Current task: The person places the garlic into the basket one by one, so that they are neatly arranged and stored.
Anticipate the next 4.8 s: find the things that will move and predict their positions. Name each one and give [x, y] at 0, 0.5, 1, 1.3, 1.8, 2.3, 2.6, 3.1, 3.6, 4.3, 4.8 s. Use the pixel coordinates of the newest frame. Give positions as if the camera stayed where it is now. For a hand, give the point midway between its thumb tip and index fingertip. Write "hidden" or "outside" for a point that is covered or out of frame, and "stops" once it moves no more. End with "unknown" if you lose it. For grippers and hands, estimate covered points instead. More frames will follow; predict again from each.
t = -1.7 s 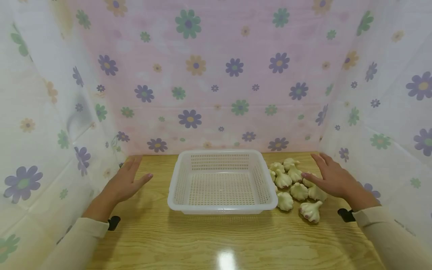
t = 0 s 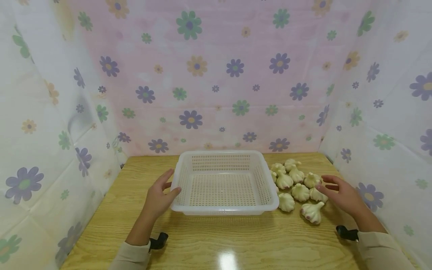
white garlic bulb: [318, 194] [318, 194] [318, 193] [318, 193] [318, 192] [317, 189] [317, 185] [311, 177] [293, 165] [270, 155] [251, 155]
right hand: [324, 182] [322, 187] [321, 191] [321, 191] [323, 190] [322, 188] [322, 184] [315, 175] [299, 165] [275, 155] [256, 154]

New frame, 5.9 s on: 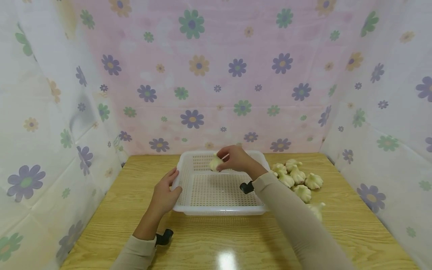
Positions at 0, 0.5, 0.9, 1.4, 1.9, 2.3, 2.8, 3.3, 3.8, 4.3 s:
white garlic bulb: [216, 164] [206, 168] [201, 171] [198, 173] [196, 174] stops
right hand: [220, 163] [209, 168] [205, 170] [204, 172] [202, 173] [202, 172] [203, 172] [204, 169] [219, 161] [244, 156]

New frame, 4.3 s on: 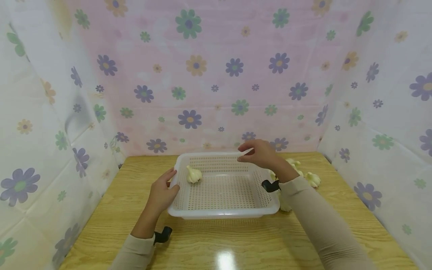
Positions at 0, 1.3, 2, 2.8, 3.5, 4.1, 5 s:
white garlic bulb: [313, 180] [313, 180] [313, 180] [313, 180] [311, 181] [315, 177] [312, 163]
right hand: [242, 156] [316, 167] [323, 175] [318, 179] [318, 180] [321, 176] [320, 163]

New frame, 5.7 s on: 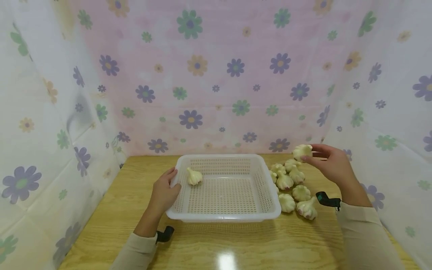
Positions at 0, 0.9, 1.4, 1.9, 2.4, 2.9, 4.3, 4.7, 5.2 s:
white garlic bulb: [302, 153] [269, 150] [254, 152] [243, 151] [230, 157] [222, 165] [208, 176] stops
right hand: [311, 152] [276, 150] [260, 151] [249, 151] [234, 157] [226, 163] [213, 174] stops

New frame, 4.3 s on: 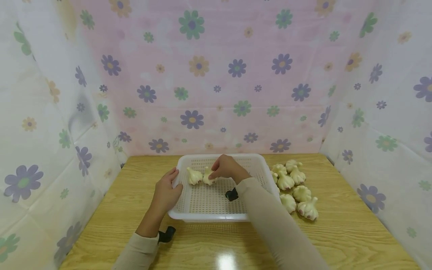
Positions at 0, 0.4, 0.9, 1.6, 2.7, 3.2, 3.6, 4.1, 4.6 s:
right hand: [214, 175] [213, 175] [214, 175] [214, 174] [224, 160] [238, 155] [257, 156] [283, 162] [307, 171]

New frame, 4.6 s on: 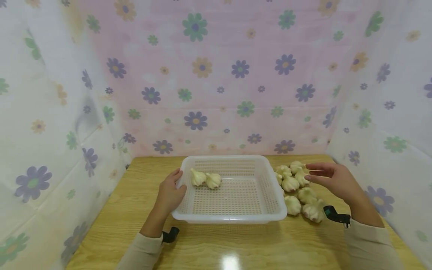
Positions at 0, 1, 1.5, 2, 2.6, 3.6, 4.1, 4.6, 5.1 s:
white garlic bulb: [307, 196] [307, 196] [307, 196] [307, 195] [308, 193] [311, 175] [304, 172] [285, 163] [264, 161]
right hand: [312, 172] [321, 190] [318, 192] [317, 193] [319, 191] [325, 176] [316, 171] [296, 163] [272, 160]

